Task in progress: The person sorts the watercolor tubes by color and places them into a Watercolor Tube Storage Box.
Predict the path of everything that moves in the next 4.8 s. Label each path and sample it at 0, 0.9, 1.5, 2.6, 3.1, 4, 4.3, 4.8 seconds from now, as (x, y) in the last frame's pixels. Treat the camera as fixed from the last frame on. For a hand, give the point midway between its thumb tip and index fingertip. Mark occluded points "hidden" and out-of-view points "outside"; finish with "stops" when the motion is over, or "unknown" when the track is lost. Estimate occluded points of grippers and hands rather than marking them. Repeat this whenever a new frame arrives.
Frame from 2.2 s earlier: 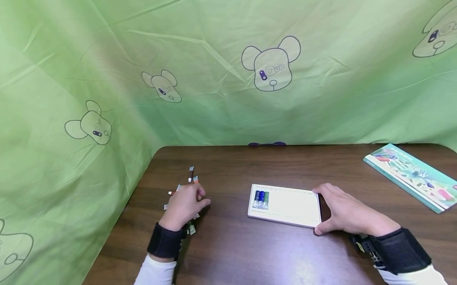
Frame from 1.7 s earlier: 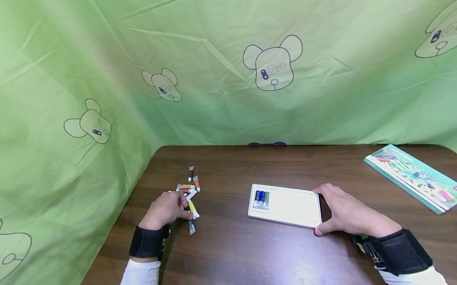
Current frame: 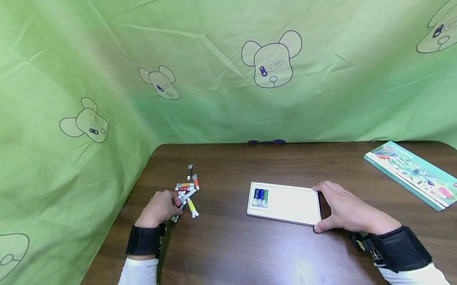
dark green paint tube: (178, 213) (178, 214) (176, 213) (227, 194) (245, 192) (264, 193) (272, 193) (276, 195)
left hand: (183, 213) (184, 212) (182, 211) (229, 199) (246, 196) (266, 196) (273, 196) (275, 201)

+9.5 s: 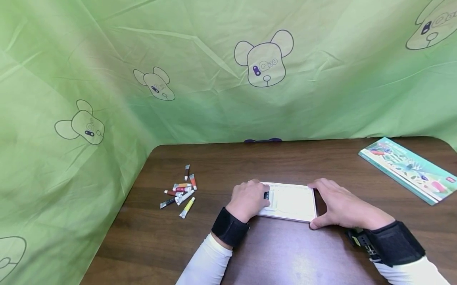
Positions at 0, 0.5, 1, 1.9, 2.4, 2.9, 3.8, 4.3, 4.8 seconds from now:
lemon yellow paint tube: (188, 207) (188, 207) (188, 207) (187, 207) (190, 204) (190, 205) (191, 202) (191, 201) (205, 195)
left hand: (273, 199) (273, 196) (249, 179) (194, 206) (193, 209) (193, 205) (191, 205) (191, 206) (208, 200)

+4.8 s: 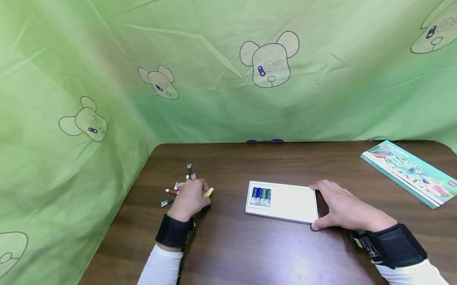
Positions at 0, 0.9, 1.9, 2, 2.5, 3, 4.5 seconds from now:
lemon yellow paint tube: (207, 194) (275, 191) (273, 195) stops
left hand: (210, 200) (276, 196) (280, 197) (279, 197) (278, 202) (278, 200) (195, 178)

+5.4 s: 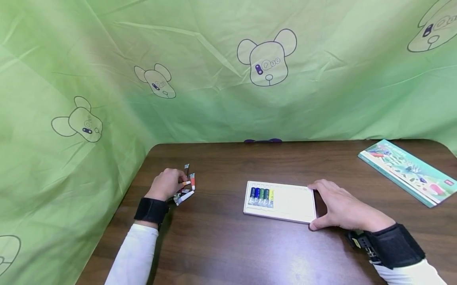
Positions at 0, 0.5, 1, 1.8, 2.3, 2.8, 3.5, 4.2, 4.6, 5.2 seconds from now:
ochre paint tube: (184, 184) (185, 180) (205, 181) (250, 190) (276, 192) (277, 194) (277, 197) stops
left hand: (188, 185) (188, 182) (210, 182) (258, 190) (276, 199) (281, 198) (281, 202) (282, 201) (280, 197) (252, 187)

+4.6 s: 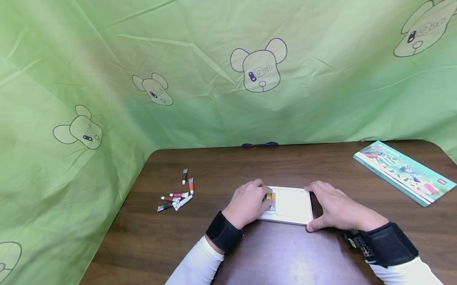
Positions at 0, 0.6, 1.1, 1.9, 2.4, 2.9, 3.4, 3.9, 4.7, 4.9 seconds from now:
left hand: (276, 199) (249, 190) (195, 183) (198, 188) (198, 186) (198, 185) (197, 186) (198, 186) (205, 188) (205, 188)

